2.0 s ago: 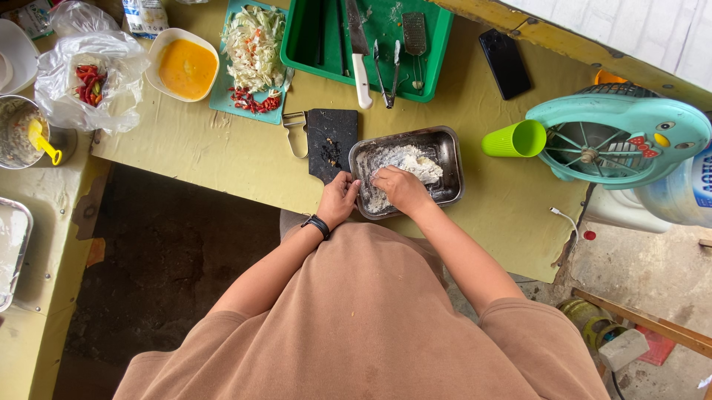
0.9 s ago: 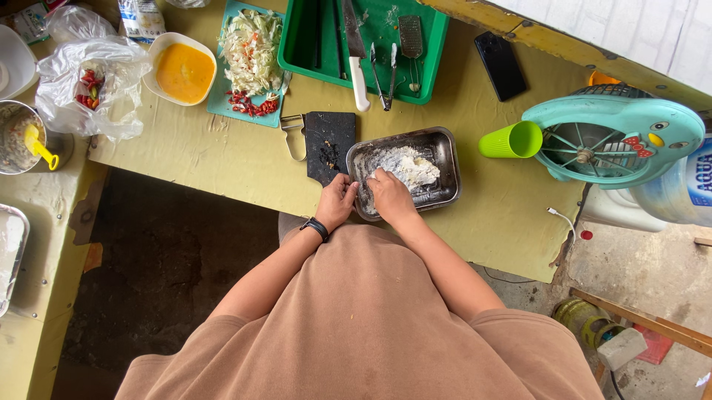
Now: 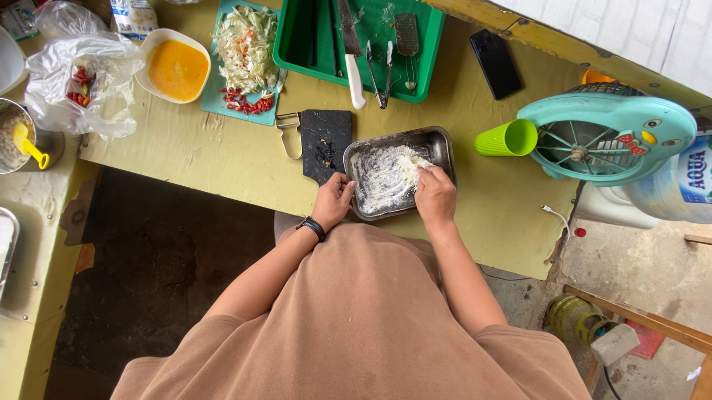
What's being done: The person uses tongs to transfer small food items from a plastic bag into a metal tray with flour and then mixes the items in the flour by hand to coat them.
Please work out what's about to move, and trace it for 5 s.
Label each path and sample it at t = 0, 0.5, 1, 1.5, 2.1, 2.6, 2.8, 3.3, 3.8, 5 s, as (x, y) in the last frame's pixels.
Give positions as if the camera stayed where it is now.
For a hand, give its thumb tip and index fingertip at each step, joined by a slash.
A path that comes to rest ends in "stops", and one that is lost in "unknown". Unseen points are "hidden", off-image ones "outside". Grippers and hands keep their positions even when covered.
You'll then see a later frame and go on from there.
right hand: (421, 175)/(418, 168) (416, 168)/(416, 164) (428, 167)/(428, 159) (419, 171)/(426, 153) (391, 189)/(416, 162) (416, 166)/(428, 146) (407, 171)/(405, 150) (407, 168)/(403, 162) (407, 187)/(410, 166) (407, 184)/(412, 165)

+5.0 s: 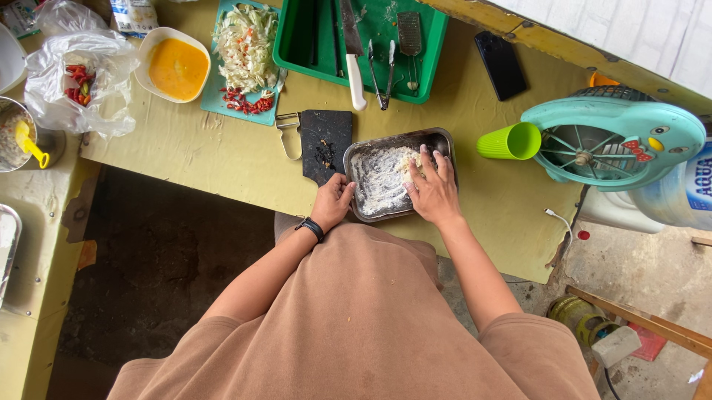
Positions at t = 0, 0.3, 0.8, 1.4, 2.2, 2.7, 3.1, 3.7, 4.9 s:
flour-coated dough lump: (413, 164) (413, 165) (409, 167) (415, 179) (413, 175) (413, 165) (390, 178) (378, 170) (373, 171)
right hand: (408, 185)/(413, 166) (415, 168)/(418, 163) (404, 168)/(408, 161) (425, 182)/(416, 167) (424, 187)/(405, 170) (420, 175)/(411, 161) (391, 178)/(393, 163) (383, 181)/(383, 165) (390, 182)/(375, 165)

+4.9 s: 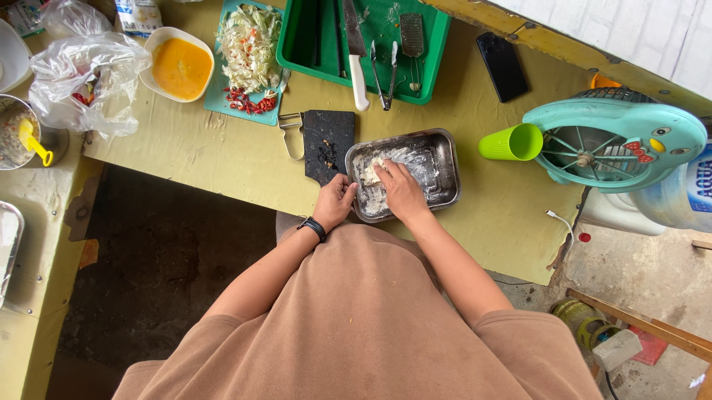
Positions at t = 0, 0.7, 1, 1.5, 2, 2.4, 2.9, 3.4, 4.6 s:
flour-coated dough lump: (375, 171) (396, 177) (388, 180) (387, 182) (385, 188) (406, 177) (417, 172) (405, 182) (408, 179)
right hand: (392, 183)/(376, 165) (403, 186)/(402, 162) (403, 174)/(394, 173) (381, 199)/(380, 186) (387, 204)/(377, 182) (395, 183)/(400, 169) (438, 164)/(414, 160) (408, 169)/(407, 162) (420, 160)/(398, 175)

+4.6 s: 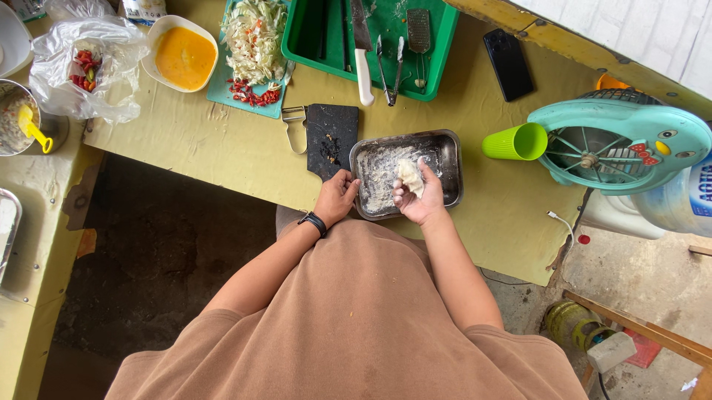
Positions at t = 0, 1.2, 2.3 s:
flour-coated dough lump: (411, 177) (402, 186) (389, 162)
left hand: (358, 181)/(354, 184) (358, 183)/(353, 185) (408, 159)/(400, 160)
right hand: (423, 158)/(401, 172) (419, 165)/(406, 168) (457, 163)/(398, 152)

